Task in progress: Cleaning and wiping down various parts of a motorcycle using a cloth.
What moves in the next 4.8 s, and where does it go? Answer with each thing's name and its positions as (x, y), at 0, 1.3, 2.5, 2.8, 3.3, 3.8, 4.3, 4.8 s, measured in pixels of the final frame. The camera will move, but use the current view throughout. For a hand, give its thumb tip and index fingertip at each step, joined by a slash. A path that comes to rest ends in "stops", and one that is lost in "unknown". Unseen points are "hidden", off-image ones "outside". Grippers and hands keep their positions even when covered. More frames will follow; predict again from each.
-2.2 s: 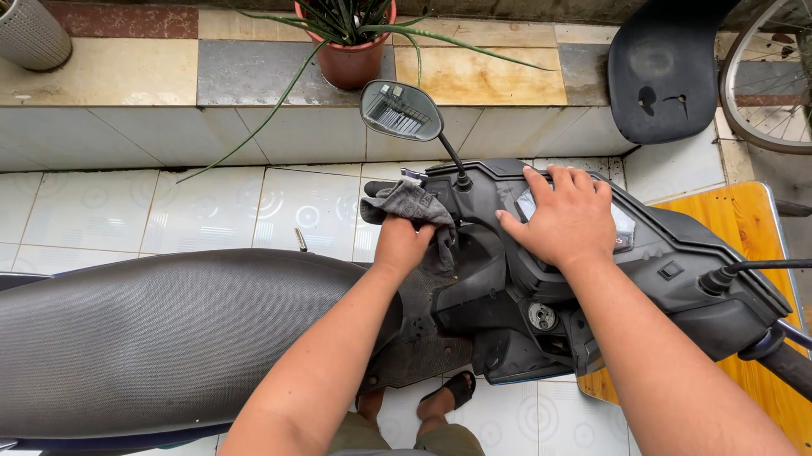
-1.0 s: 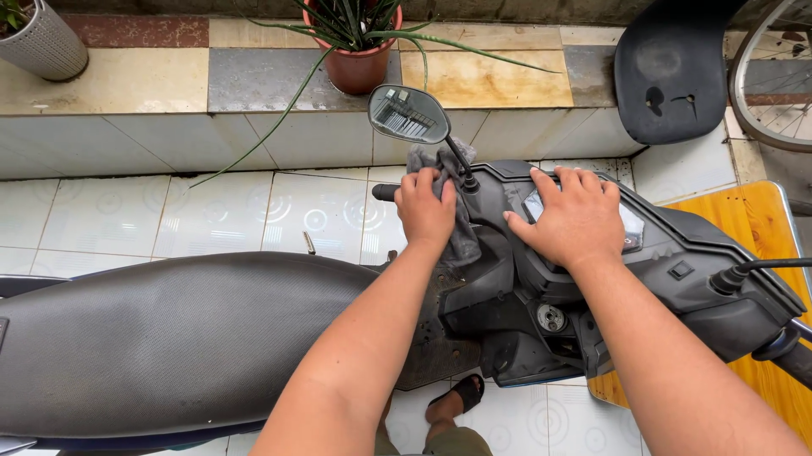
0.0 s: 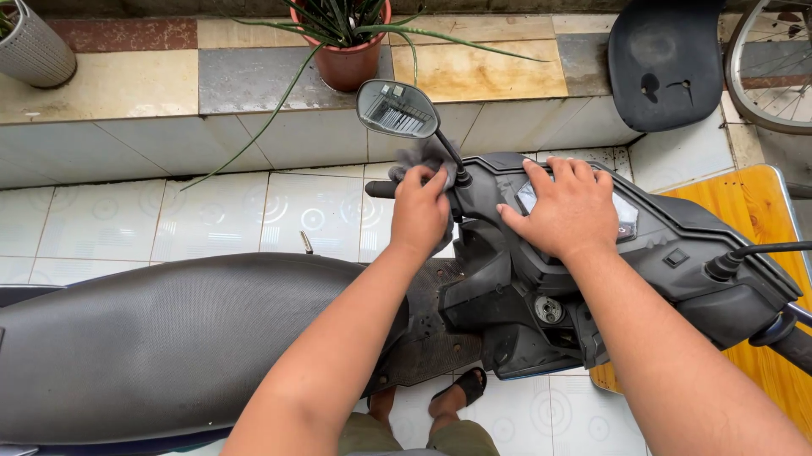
gray cleaning cloth: (425, 175) (465, 221) (566, 283) (613, 346) (645, 350) (592, 313) (582, 320) (584, 324)
left hand: (441, 196)/(448, 169) (475, 229)/(479, 208) (564, 309)/(581, 300) (651, 364)/(658, 347) (570, 358)/(552, 314) (576, 365)/(568, 316) (579, 361)/(567, 293) (571, 353)/(570, 292)
right hand: (503, 210)/(531, 160) (583, 197)/(599, 175) (647, 408)/(647, 390) (670, 429)/(684, 396) (644, 366)/(652, 336) (595, 343)/(594, 317) (583, 339)/(572, 316) (583, 349)/(572, 322)

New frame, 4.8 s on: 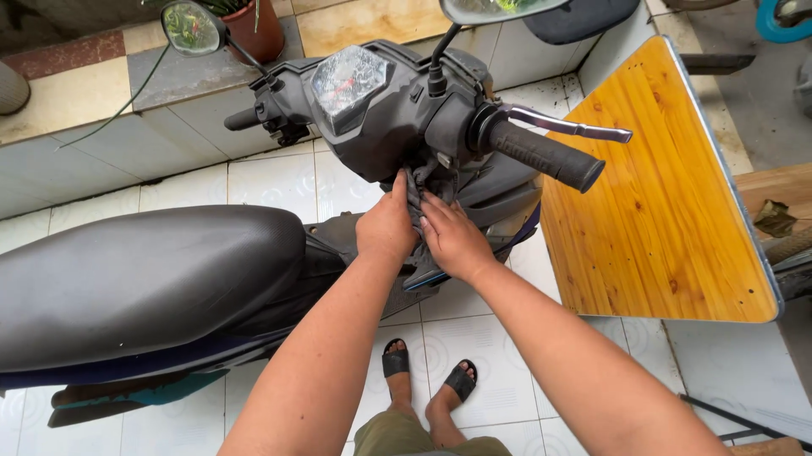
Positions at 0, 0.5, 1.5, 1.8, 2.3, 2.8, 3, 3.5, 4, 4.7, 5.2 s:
gray cleaning cloth: (426, 203) (458, 199) (447, 214) (440, 228) (479, 300) (572, 417) (576, 431) (553, 411) (482, 272) (435, 219) (474, 191)
left hand: (415, 232)/(400, 169) (424, 237)/(407, 182) (416, 240)/(412, 185) (418, 239)/(414, 182) (405, 236)/(404, 207) (374, 147)/(418, 151) (364, 144)/(417, 151) (391, 158)/(417, 166) (410, 182)/(412, 167) (424, 185)/(421, 190) (436, 191)/(431, 190)
right hand: (423, 224)/(420, 205) (452, 204)/(459, 191) (432, 248)/(436, 220) (436, 243)/(446, 224) (503, 308)/(510, 292) outside/(623, 415) outside/(619, 430) (581, 436)/(584, 404) (484, 265)/(508, 247) (432, 225)/(434, 198) (444, 230)/(434, 208)

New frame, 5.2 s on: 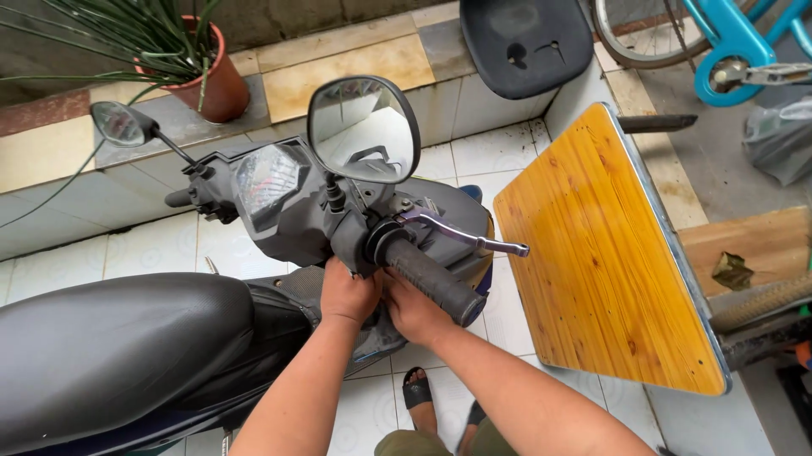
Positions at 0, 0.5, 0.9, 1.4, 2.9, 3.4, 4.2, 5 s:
gray cleaning cloth: (421, 257) (457, 231) (408, 212) (422, 192) (436, 232) (446, 265) (450, 301) (392, 189)
left hand: (378, 263)/(374, 260) (387, 257)/(382, 248) (397, 248)/(389, 240) (382, 284)/(372, 275) (380, 260)/(363, 262) (401, 264)/(359, 272) (421, 305)/(370, 310) (398, 247)/(327, 259)
right hand: (388, 296)/(381, 274) (470, 203)/(459, 203) (419, 220)/(415, 211) (428, 221)/(425, 199) (470, 263)/(454, 256) (433, 242)/(415, 236) (433, 279)/(425, 270) (370, 166)/(363, 171)

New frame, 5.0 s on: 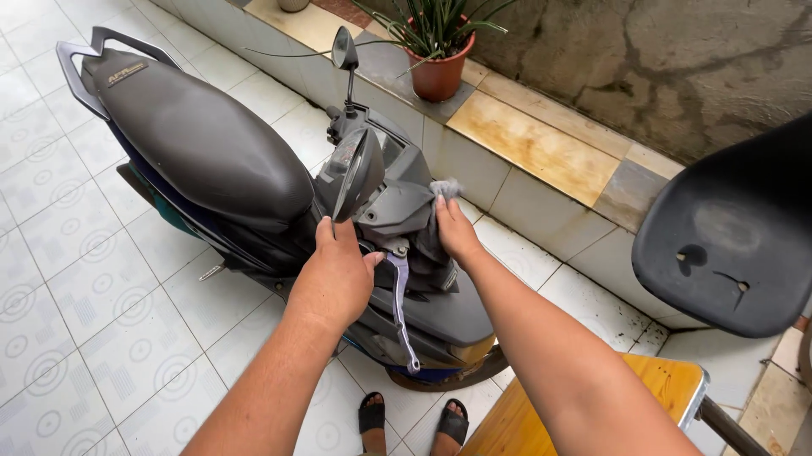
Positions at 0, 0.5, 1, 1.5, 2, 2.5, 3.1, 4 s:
gray cleaning cloth: (438, 228) (428, 166) (456, 250) (462, 198) (469, 244) (477, 259) (445, 294) (491, 289)
left hand: (378, 254)/(334, 214) (368, 229)/(330, 212) (412, 297)/(409, 271) (427, 260)/(426, 222) (428, 261)/(425, 214) (428, 261)/(423, 216) (421, 261)/(422, 231) (420, 264)/(412, 227)
right hand: (439, 199)/(435, 199) (434, 184)/(425, 186) (429, 298)/(441, 290) (431, 227)/(428, 215) (462, 253)/(464, 249) (466, 274)/(470, 275) (428, 306)/(437, 306) (468, 309)/(471, 303)

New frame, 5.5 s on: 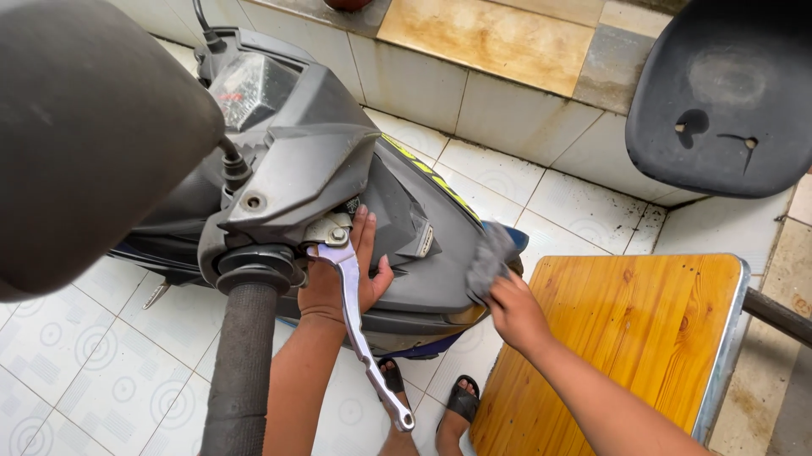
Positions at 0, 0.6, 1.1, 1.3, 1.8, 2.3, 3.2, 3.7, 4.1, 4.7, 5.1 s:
gray cleaning cloth: (490, 262) (388, 188) (403, 220) (387, 188) (398, 191) (472, 265) (320, 301) (396, 320) (402, 324) (435, 329) (344, 321)
left hand: (378, 262)/(366, 217) (373, 261)/(355, 209) (383, 265)/(364, 232) (381, 261)/(368, 251) (378, 262)/(351, 209) (372, 261)/(343, 211) (286, 284)/(282, 260) (277, 272)/(264, 248) (290, 269)/(271, 242) (296, 262)/(263, 233) (318, 266)/(285, 245)
right hand: (488, 299)/(492, 294) (376, 223)/(380, 206) (393, 249)/(406, 238) (369, 230)/(372, 219) (388, 159)/(393, 142) (474, 250)/(477, 241) (317, 332)/(315, 305) (380, 329)/(395, 312) (388, 330)/(404, 315) (427, 340)/(433, 326) (317, 332)/(325, 326)

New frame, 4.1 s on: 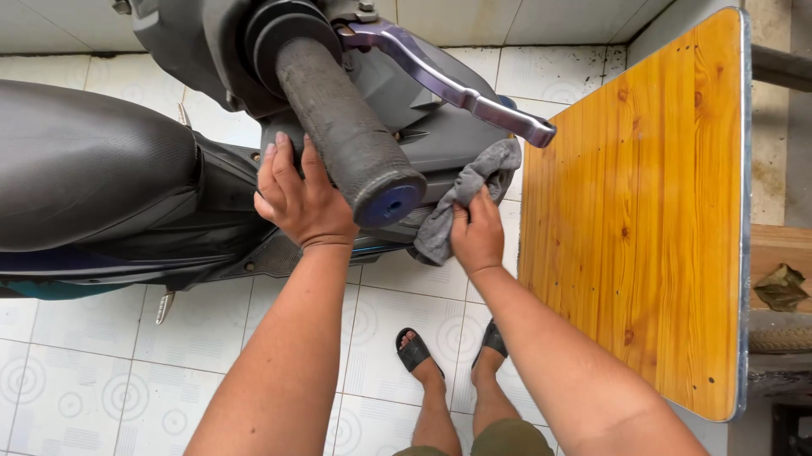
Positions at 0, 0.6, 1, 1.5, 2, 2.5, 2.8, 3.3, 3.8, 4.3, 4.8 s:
gray cleaning cloth: (467, 196) (500, 191) (411, 209) (485, 224) (422, 242) (556, 167) (546, 132) (552, 135) (517, 135) (544, 121) (543, 111)
left hand: (336, 168)/(305, 139) (341, 156)/(289, 142) (364, 156)/(323, 134) (361, 161)/(312, 142) (365, 141)/(346, 116) (388, 148)/(380, 115) (469, 131)/(464, 89) (477, 141)/(479, 97) (496, 145)/(486, 118) (501, 150)/(482, 114) (505, 153)/(481, 112)
right hand: (456, 208)/(466, 187) (497, 207)/(498, 188) (387, 233)/(396, 217) (501, 206)/(513, 201) (434, 243)/(434, 221) (567, 158)/(575, 151) (518, 159)/(533, 138) (533, 159)/(545, 138) (487, 177)/(494, 146) (538, 143)/(533, 128) (546, 117)/(540, 107)

